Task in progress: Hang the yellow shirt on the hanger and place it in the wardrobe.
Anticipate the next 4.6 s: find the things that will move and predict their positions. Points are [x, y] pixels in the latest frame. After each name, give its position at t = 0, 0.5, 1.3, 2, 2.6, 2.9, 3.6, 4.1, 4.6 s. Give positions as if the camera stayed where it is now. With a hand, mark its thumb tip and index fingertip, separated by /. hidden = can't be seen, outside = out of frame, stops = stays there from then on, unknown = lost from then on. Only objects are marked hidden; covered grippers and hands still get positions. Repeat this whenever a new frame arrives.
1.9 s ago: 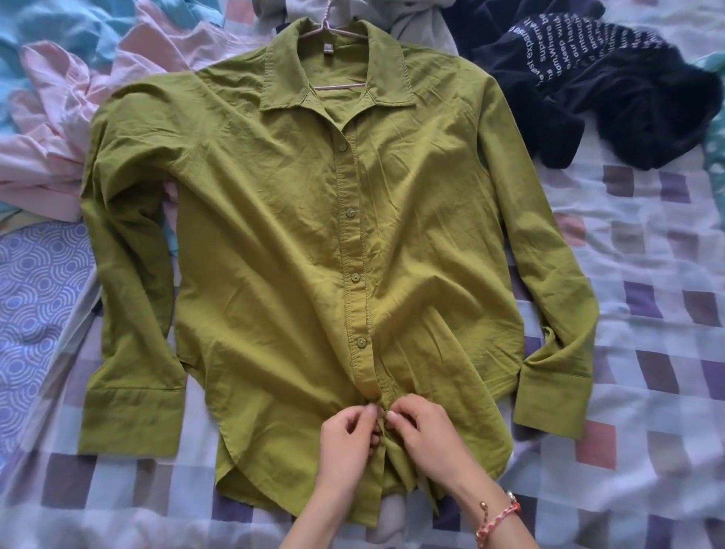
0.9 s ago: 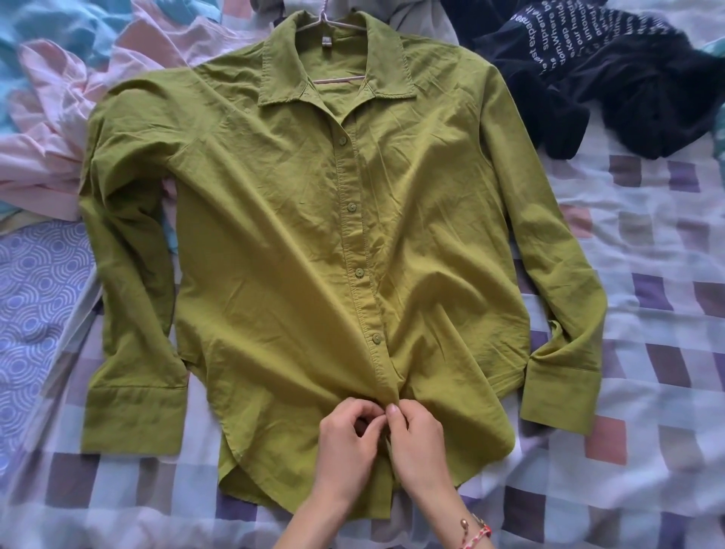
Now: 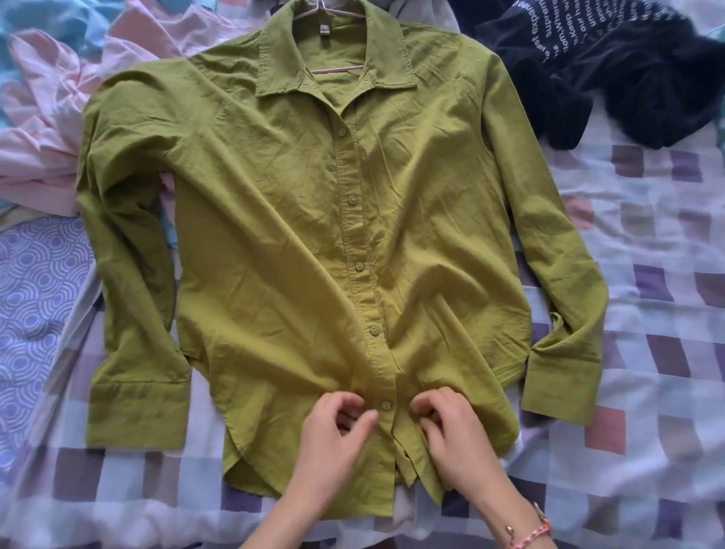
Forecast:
yellow-green button-up shirt: [349, 251] [350, 251] [352, 249] [334, 172] [359, 70] hidden hidden hidden hidden
pink clothes hanger: [323, 11] [323, 11] [323, 11] [323, 11] outside hidden hidden hidden hidden
left hand: [376, 410]/[369, 411] [372, 512]/[377, 451] [344, 192]/[350, 187] [297, 44]/[274, 26] outside unknown
right hand: [414, 413]/[405, 405] [433, 458]/[432, 459] [417, 244]/[409, 244] [317, 45]/outside outside unknown

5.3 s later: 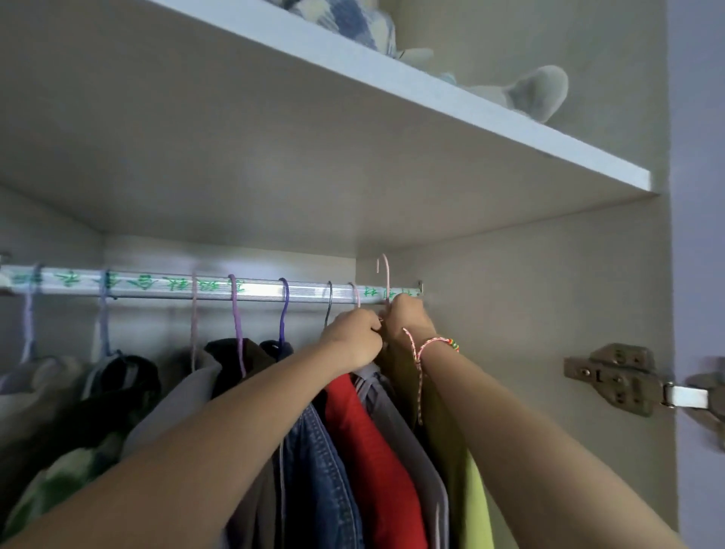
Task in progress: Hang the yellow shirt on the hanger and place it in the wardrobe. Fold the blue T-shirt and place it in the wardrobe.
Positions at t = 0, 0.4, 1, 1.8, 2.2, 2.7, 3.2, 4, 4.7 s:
yellow-green button-up shirt: [447, 464] [458, 484] outside hidden hidden hidden hidden hidden hidden
pink clothes hanger: [387, 297] [395, 333] [386, 365] hidden hidden hidden hidden hidden hidden
left hand: [366, 335]/[379, 328] [344, 351]/[355, 354] [583, 425]/[588, 419] unknown
right hand: [385, 310]/[389, 314] [393, 347]/[397, 351] [578, 428]/[557, 419] unknown

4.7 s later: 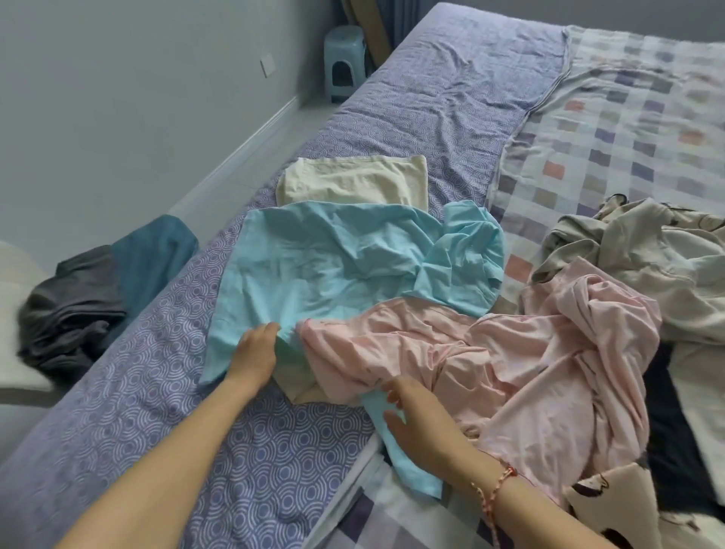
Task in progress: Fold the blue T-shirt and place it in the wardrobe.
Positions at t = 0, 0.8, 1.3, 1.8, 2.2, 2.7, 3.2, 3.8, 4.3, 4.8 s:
light blue T-shirt: [340, 266] [252, 333] hidden outside [474, 374] [436, 444] [423, 450] [436, 437] [416, 413] [430, 424]
right hand: [389, 402]/[381, 379] outside unknown

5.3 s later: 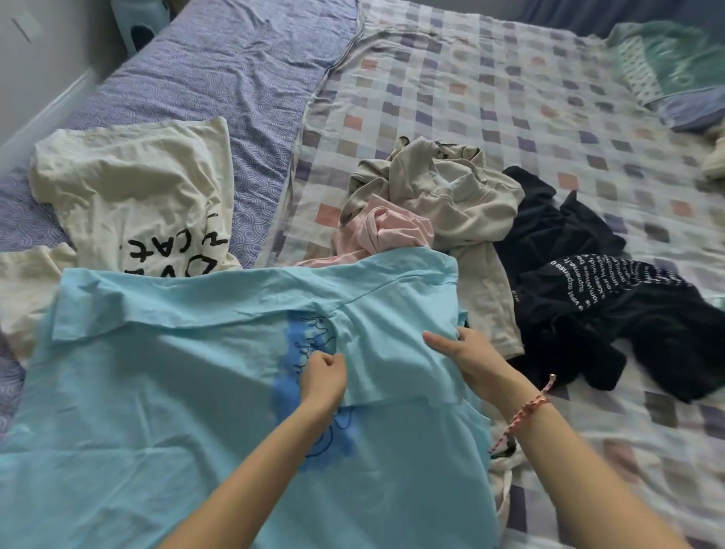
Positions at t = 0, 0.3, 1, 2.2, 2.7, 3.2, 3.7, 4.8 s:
light blue T-shirt: [255, 402] [266, 415] [278, 452] [287, 370] [247, 385] [246, 368] [171, 356] [246, 384]
left hand: [345, 351]/[339, 370] [331, 364]/[331, 376] outside [49, 501]/[51, 476] outside [26, 439]/[12, 468] [21, 416]/[0, 448] [187, 356]/[197, 346]
right hand: [420, 337]/[419, 337] [442, 363]/[455, 372] outside [278, 449]/[272, 414] [272, 379]/[290, 374] [109, 358]/[118, 335] [37, 310]/[66, 307] [175, 275]/[159, 270]

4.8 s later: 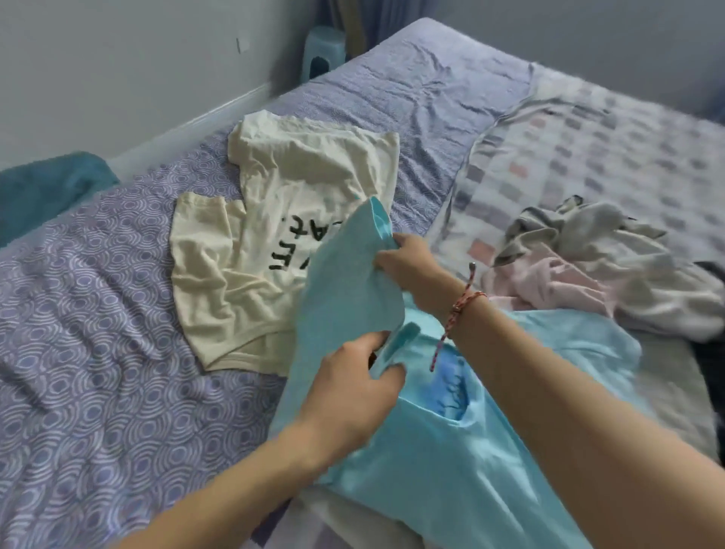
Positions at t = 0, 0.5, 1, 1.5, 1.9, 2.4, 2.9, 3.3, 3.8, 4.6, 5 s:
light blue T-shirt: [436, 413] [592, 467] [561, 463] [602, 481] [567, 488] [567, 469] [550, 433] [554, 440] [574, 464] [618, 499] outside
left hand: [399, 354]/[413, 347] outside [618, 481]/[643, 479] [435, 515]/[508, 456] outside/[483, 508] [533, 313]/[513, 293] [505, 290]/[475, 281] [458, 336]/[435, 312] [478, 457]/[454, 466] [474, 494]/[473, 515] outside
right hand: [380, 263]/[366, 253] outside/[711, 370] [687, 456]/[708, 488] outside outside [627, 351]/[633, 354] [645, 344]/[647, 345] [678, 431]/[696, 438] [692, 528]/outside outside outside

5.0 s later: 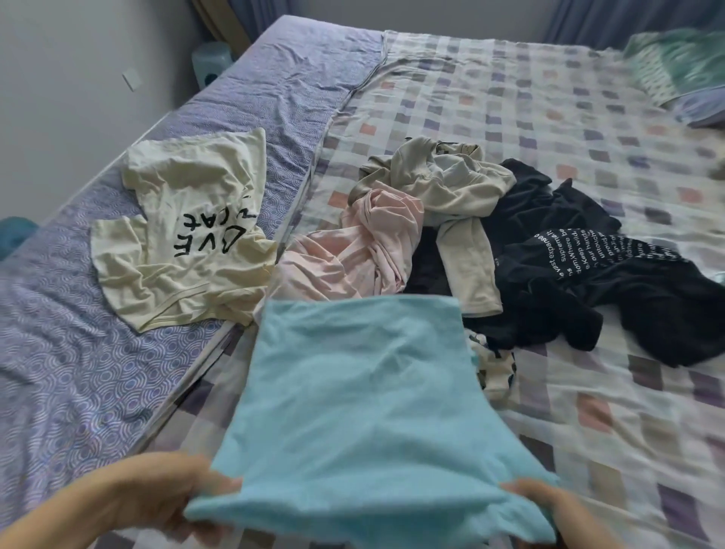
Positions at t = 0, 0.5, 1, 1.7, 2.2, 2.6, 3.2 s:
light blue T-shirt: [368, 419] [363, 403] [356, 408] [357, 410] [362, 409] [361, 410] [357, 448]
left hand: [249, 493]/[242, 473] [277, 379]/[265, 392] [250, 401]/[260, 424] [268, 353]/[266, 359] [265, 361]/[264, 383] [282, 380]/[286, 394] [243, 477]/[275, 467]
right hand: [474, 480]/[489, 474] [442, 361]/[459, 364] [447, 382]/[453, 405] [415, 366]/[420, 353] [415, 363]/[428, 345] [429, 370]/[428, 345] [457, 442]/[456, 424]

